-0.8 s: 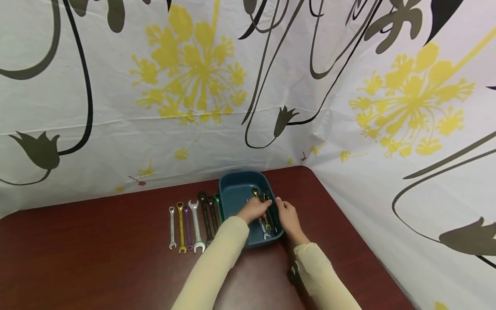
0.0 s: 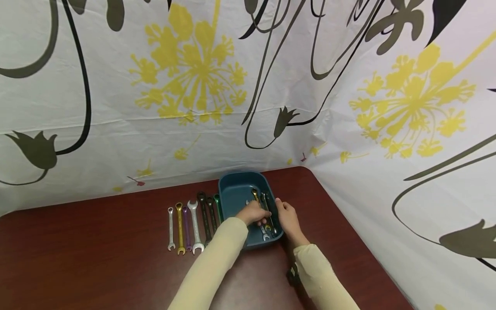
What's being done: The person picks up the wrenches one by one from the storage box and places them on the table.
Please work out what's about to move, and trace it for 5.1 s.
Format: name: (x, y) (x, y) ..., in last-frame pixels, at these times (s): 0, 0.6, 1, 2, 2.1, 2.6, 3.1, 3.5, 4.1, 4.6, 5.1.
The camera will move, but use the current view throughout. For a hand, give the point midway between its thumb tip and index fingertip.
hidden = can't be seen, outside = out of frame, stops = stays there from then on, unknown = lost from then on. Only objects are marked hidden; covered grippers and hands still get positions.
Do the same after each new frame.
silver open-end wrench: (269, 213) (271, 213) (264, 210) (259, 200) (258, 199) (247, 196) (229, 197) (213, 198) (185, 206) (164, 220) (161, 228)
left hand: (274, 217) (275, 218) (272, 216) (263, 204) (261, 204) (251, 202) (235, 201) (218, 200) (191, 208) (170, 221) (166, 229)

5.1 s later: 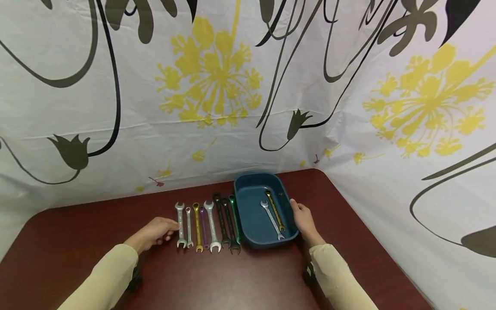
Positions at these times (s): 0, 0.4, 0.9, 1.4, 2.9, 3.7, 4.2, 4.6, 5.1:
left hand: (185, 227) (183, 230) (180, 232) (181, 232) (247, 193) (283, 200) (285, 207) (283, 211) (277, 214)

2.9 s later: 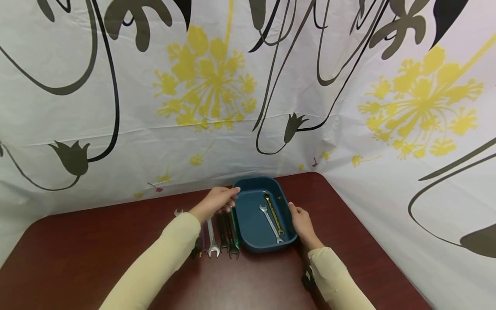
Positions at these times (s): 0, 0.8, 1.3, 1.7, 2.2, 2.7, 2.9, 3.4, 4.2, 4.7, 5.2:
left hand: (243, 194) (279, 202) (281, 209) (280, 213) (274, 216) (275, 217) (274, 221) (274, 223) (273, 223) stops

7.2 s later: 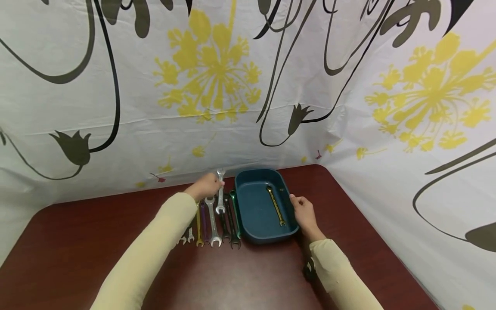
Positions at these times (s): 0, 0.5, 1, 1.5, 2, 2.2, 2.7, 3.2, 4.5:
silver open-end wrench: (221, 192) (192, 198) (174, 210) (171, 220) (171, 221) (170, 222) (170, 223) (170, 223) hidden
left hand: (224, 186) (196, 193) (179, 207) (176, 217) (176, 219) (175, 218) (173, 220) (173, 219) (231, 181)

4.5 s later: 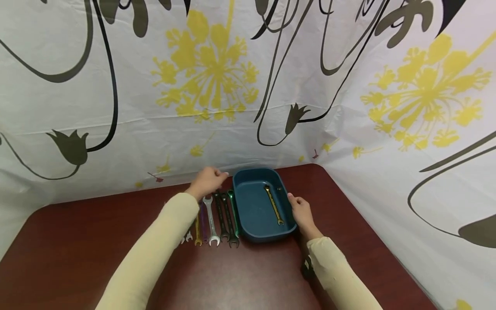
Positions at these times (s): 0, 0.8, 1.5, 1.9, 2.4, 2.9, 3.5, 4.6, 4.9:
gold combination wrench: (274, 205) (274, 205) (274, 205) (274, 205) (274, 206) (272, 205) (275, 206) (270, 195) (259, 187)
left hand: (229, 180) (264, 185) (281, 199) (284, 206) (282, 210) (281, 212) (282, 213) (277, 204) (266, 195)

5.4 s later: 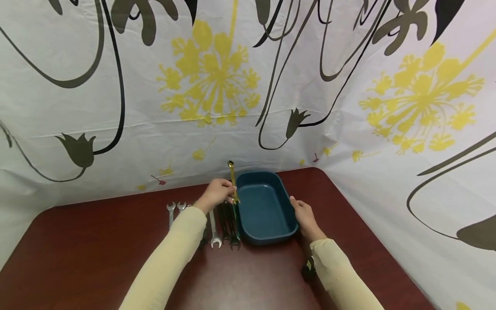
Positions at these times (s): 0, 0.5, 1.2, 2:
gold combination wrench: (233, 183) (205, 189) (171, 201) (162, 217)
left hand: (240, 188) (211, 194) (176, 207) (166, 223)

